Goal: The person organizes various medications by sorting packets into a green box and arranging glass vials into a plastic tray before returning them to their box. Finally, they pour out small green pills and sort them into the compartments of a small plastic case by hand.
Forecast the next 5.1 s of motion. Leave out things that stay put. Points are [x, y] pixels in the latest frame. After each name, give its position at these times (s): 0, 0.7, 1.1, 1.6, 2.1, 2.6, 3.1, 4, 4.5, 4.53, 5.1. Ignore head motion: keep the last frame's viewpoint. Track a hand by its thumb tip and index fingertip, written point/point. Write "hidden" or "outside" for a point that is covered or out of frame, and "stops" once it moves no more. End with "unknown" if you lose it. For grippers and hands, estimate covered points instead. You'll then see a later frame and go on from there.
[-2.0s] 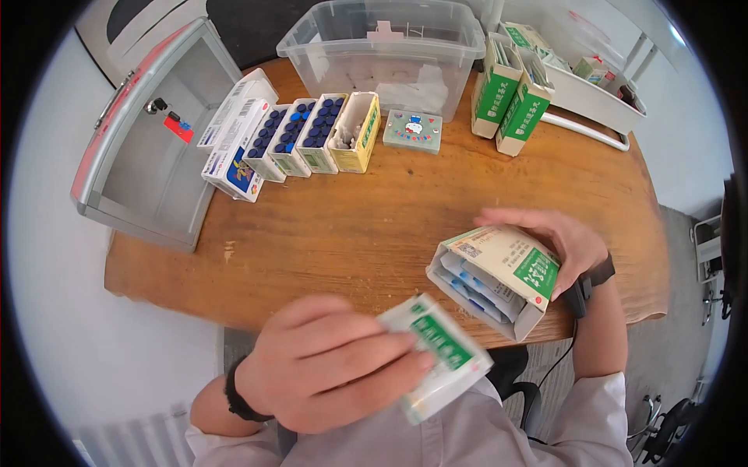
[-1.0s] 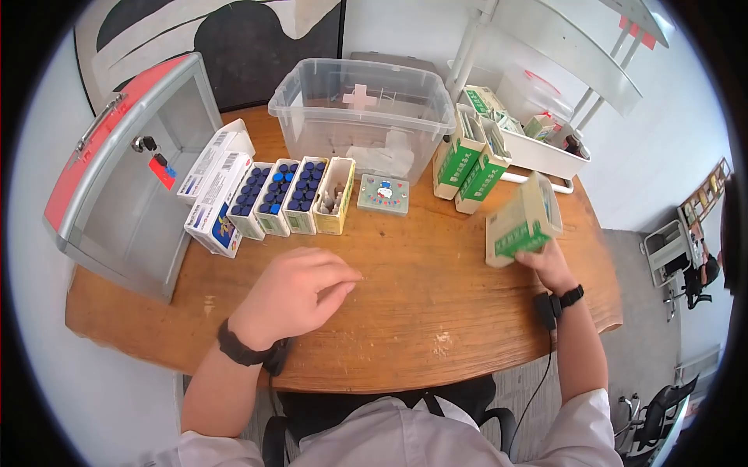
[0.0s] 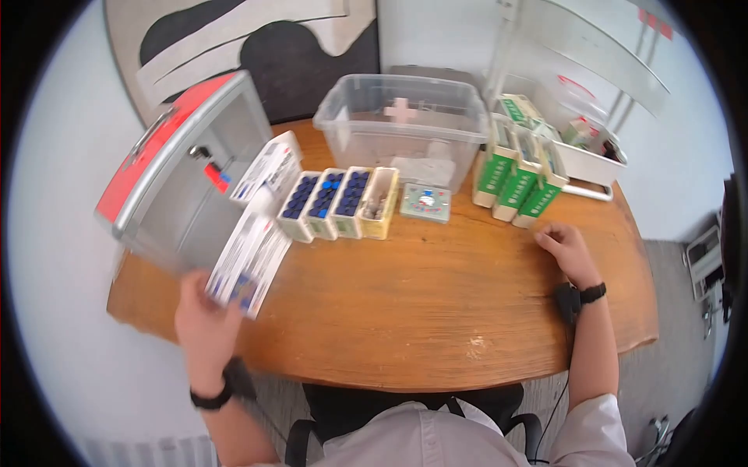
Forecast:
white and blue medicine box: [249, 257] [412, 313] [412, 314] [408, 310] [401, 319] [283, 314] [274, 286] stops
clear plastic vial tray: hidden hidden hidden hidden hidden [440, 298] [453, 298] [439, 265] [431, 258] stops
clear plastic vial tray: hidden hidden hidden hidden hidden [412, 327] [424, 332] [437, 333] stops
brown glass vial: hidden hidden hidden hidden hidden [378, 313] [392, 316] [400, 333] stops
brown glass vial: hidden hidden hidden hidden hidden [395, 320] [405, 322] [418, 333] stops
brown glass vial: hidden hidden hidden hidden hidden [412, 326] [423, 330] [437, 333] stops
brown glass vial: hidden hidden hidden hidden hidden [430, 331] [439, 339] [454, 333] stops
brown glass vial: hidden hidden hidden hidden hidden [448, 336] [457, 344] [471, 331] stops
brown glass vial: hidden hidden hidden hidden hidden hidden hidden [417, 274] [407, 269] [406, 269] [405, 261]
brown glass vial: hidden hidden hidden hidden hidden [435, 295] [435, 286] [435, 270] [423, 264] [422, 264] [418, 257]
brown glass vial: hidden hidden hidden hidden hidden [449, 295] [449, 286] [450, 268] [439, 259] [438, 260] [432, 257]
brown glass vial: hidden hidden hidden hidden hidden [464, 298] [465, 288] [466, 267] [455, 257] [454, 258] [446, 256]
brown glass vial: hidden hidden hidden hidden hidden [477, 302] [478, 290] [480, 267] [470, 256] [468, 256] [462, 253]
left hand: [231, 301]/[209, 279] [369, 342]/[358, 302] [369, 337]/[362, 295] [360, 322]/[357, 282] [350, 312]/[353, 285] [239, 305]/[249, 291] [392, 348]/[409, 309] [417, 272]/[411, 262] [410, 255]/[393, 250] [412, 256]/[394, 251] [419, 282]/[406, 254]
right hand: [536, 236]/[537, 242] [461, 288]/[449, 282] [462, 287]/[454, 285] [458, 287]/[450, 287] [454, 303]/[450, 307] [472, 299]/[471, 304] [464, 349]/[443, 302] [466, 264]/[457, 253] [452, 248]/[455, 243] [451, 248]/[455, 244] [464, 272]/[461, 253]

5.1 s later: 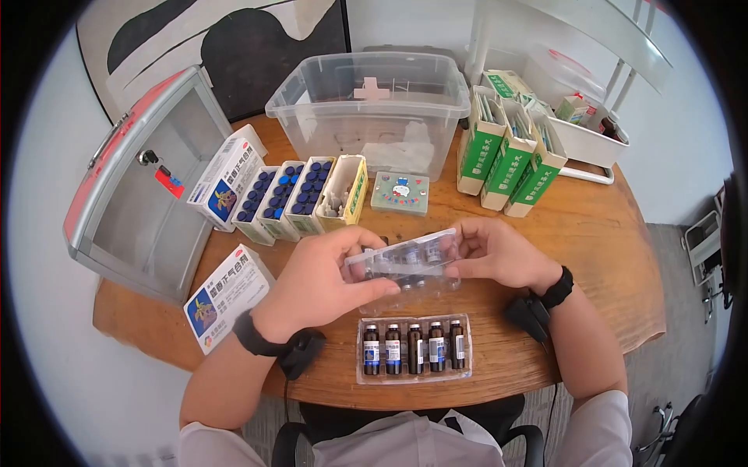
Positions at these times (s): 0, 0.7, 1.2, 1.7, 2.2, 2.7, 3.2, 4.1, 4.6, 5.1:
clear plastic vial tray: [403, 266] [492, 253] [489, 260] [487, 229] [487, 229] [487, 229] [487, 229] [487, 229] [511, 263] [506, 269]
clear plastic vial tray: [415, 348] [417, 347] [422, 326] [409, 291] [407, 293] [410, 293] [405, 294] [419, 358] [412, 354] [412, 354]
thin white straw packet: [403, 270] [445, 256] stops
thin white straw packet: hidden hidden hidden [415, 305] [413, 306] [418, 294] [413, 300] [411, 291] [411, 291] [422, 286]
brown glass vial: [370, 350] [369, 359] [363, 337] [357, 313] hidden hidden hidden [349, 303] [349, 303] hidden
brown glass vial: [393, 349] [386, 351] [384, 330] [383, 308] hidden hidden hidden [397, 295] stops
brown glass vial: [415, 348] [407, 349] [407, 324] [406, 301] [401, 305] [404, 303] [407, 300] [412, 295] stops
brown glass vial: [436, 347] [430, 346] [428, 323] [427, 301] [424, 303] [427, 301] [435, 301] [447, 300] stops
brown glass vial: [457, 344] [451, 346] [462, 321] [448, 299] [445, 302] [448, 301] [449, 290] [466, 287] stops
brown glass vial: [398, 259] [407, 244] stops
brown glass vial: [444, 257] [461, 249] stops
brown glass vial: [460, 253] [474, 245] stops
left hand: [391, 290]/[375, 256] [386, 377]/[407, 333] [388, 344]/[405, 323] [384, 307]/[374, 270] [398, 296]/[373, 268] [398, 301]/[381, 271] [384, 309]/[376, 273] [392, 400]/[404, 384] [355, 300]/[339, 286] [400, 286]/[393, 275]
right hand: [446, 274]/[444, 251] [548, 243]/[533, 219] [533, 284]/[494, 276] [434, 301]/[433, 266] [431, 285]/[441, 263] [440, 287]/[444, 271] [486, 255]/[488, 236] [481, 278]/[485, 254] [514, 236]/[526, 235] [512, 255]/[521, 244]

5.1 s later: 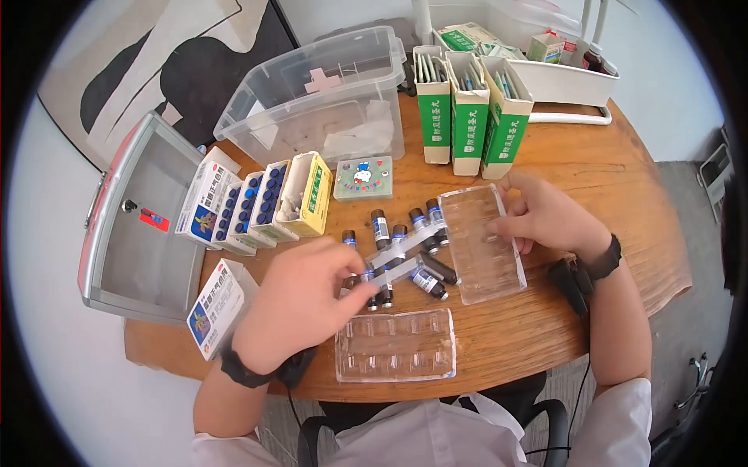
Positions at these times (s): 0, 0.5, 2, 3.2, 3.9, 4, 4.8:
thin white straw packet: [395, 273] [404, 269] [404, 348] stops
brown glass vial: hidden hidden [352, 310] [477, 201] stops
brown glass vial: [370, 292] [370, 292] [370, 292] [370, 292] [370, 289] [367, 290] [500, 279]
left hand: [362, 279]/[352, 269] [387, 281]/[387, 268] [349, 298]/[333, 281] [436, 203]/[456, 199] [362, 297]/[381, 291] [363, 294]/[381, 285] [464, 304]/[498, 284]
right hand: [492, 225]/[503, 209] [495, 217]/[506, 232] [495, 210]/[507, 235] [491, 210]/[504, 238] [496, 200]/[513, 230] [495, 201]/[514, 229] [495, 218]/[511, 235]

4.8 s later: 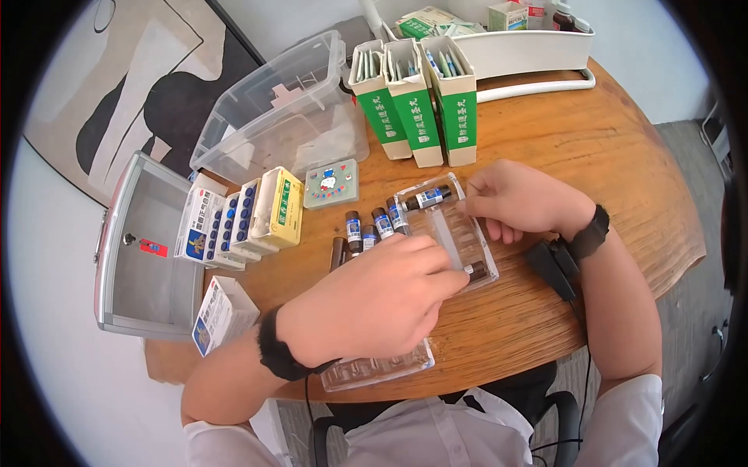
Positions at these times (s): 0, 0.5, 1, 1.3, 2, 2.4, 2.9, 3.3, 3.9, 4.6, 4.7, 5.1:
brown glass vial: [359, 284] [359, 284] [359, 284] [359, 284] [359, 284] [359, 284] [359, 284] [348, 263] [439, 234] [445, 232] stops
brown glass vial: [394, 289] [394, 289] [394, 289] [394, 289] [394, 289] [394, 289] [394, 289] [394, 289] [394, 289] [437, 251] [451, 251] [458, 251]
brown glass vial: [339, 252] [338, 252] [338, 251] [336, 274] [360, 216] [444, 212] [433, 214] stops
left hand: [429, 303]/[464, 279] [395, 258]/[418, 239] [334, 266]/[335, 233] [308, 254]/[311, 230] [351, 228]/[360, 198] [424, 228]/[427, 218] [360, 287]/[345, 264] [354, 271]/[343, 252] [412, 242]/[425, 232] [439, 266]/[433, 249] [454, 271]/[447, 258] [420, 278]/[457, 264]
right hand: [461, 207]/[483, 224] [461, 209]/[484, 228] [459, 195]/[485, 220] [459, 197]/[484, 221] [458, 198]/[480, 222] [456, 200]/[482, 225] [457, 204]/[475, 223] [457, 205]/[475, 223] [449, 225]/[479, 227] [456, 209]/[479, 224] [457, 209]/[480, 225] [457, 221]/[478, 225]

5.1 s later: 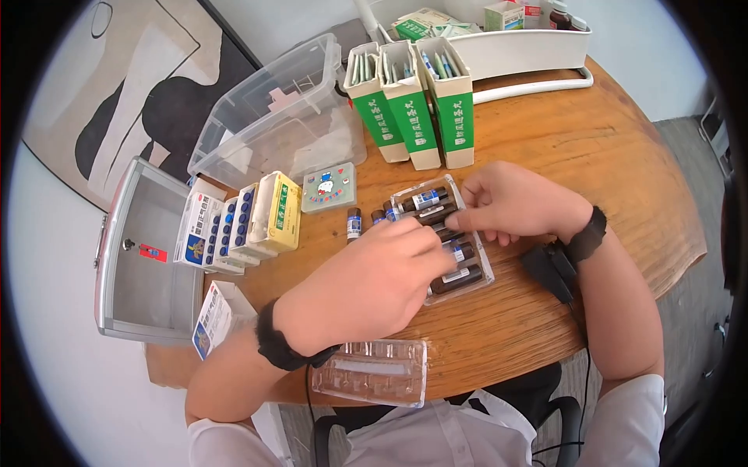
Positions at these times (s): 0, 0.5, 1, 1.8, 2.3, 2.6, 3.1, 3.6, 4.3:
clear plastic vial tray: [369, 371] [372, 371] [378, 336] [378, 336] [378, 336] [381, 337] [380, 327] [372, 327] [372, 327]
brown glass vial: [396, 275] [396, 275] [396, 275] [396, 275] [396, 275] [396, 275] [396, 275] [396, 275] [378, 264]
brown glass vial: [354, 223] [354, 223] [354, 223] [354, 223] [354, 223] [354, 223] [354, 223] [361, 231] [339, 241]
brown glass vial: [367, 253] [367, 253] [365, 249] [323, 354] [328, 344] [329, 345] [332, 346] [330, 335] [330, 335]
left hand: [418, 282]/[454, 267] [367, 389]/[384, 327] [359, 263]/[349, 249] [302, 356]/[317, 338] [311, 350]/[320, 325] [351, 386]/[349, 322] [338, 373]/[341, 308] [342, 237]/[350, 199] [323, 251]/[331, 221]
right hand: [454, 224]/[476, 227] [454, 224]/[481, 226] [449, 215]/[474, 202] [394, 356]/[426, 329] [491, 330]/[508, 310] [465, 345]/[481, 327] [431, 357]/[446, 344] [426, 256]/[413, 256] [387, 259]/[392, 246]

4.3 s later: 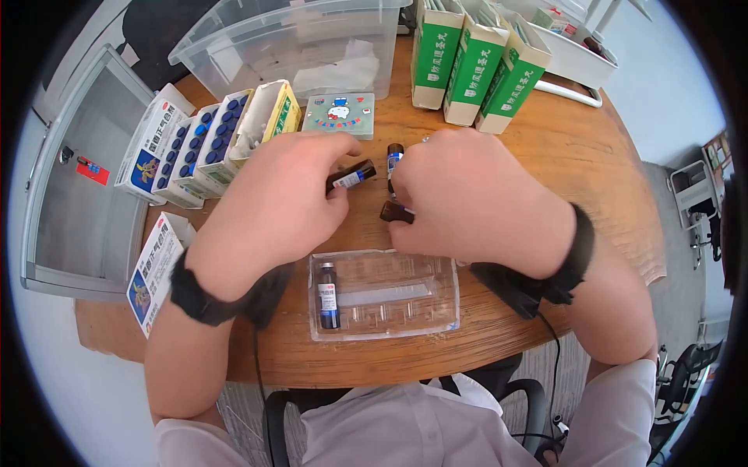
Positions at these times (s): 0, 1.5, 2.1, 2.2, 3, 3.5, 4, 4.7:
clear plastic vial tray: [383, 294] [383, 294] [379, 278] [379, 279] [386, 292] stops
brown glass vial: [399, 212] [418, 287] [402, 251] [411, 252] [470, 283] stops
brown glass vial: [352, 176] hidden [333, 321] [329, 317] [354, 302] stops
brown glass vial: [395, 163] [395, 163] [395, 163] [395, 163] [399, 171] [342, 203] [365, 275] [378, 290]
brown glass vial: [421, 170] [421, 170] [421, 170] [421, 170] [421, 171] [393, 162] [406, 310] [409, 297]
left hand: [333, 185]/[352, 150] [351, 332]/[353, 322] [358, 345]/[359, 323] [356, 341]/[354, 319] [407, 203]/[411, 142] [342, 222]/[341, 185] [379, 279]/[372, 249] [363, 286]/[374, 260]
right hand: [413, 208]/[422, 193] [443, 329]/[428, 292] [440, 307]/[430, 290] [444, 314]/[433, 297] [427, 190]/[422, 144] [403, 177]/[381, 158] [429, 328]/[408, 302] [417, 325]/[411, 296]

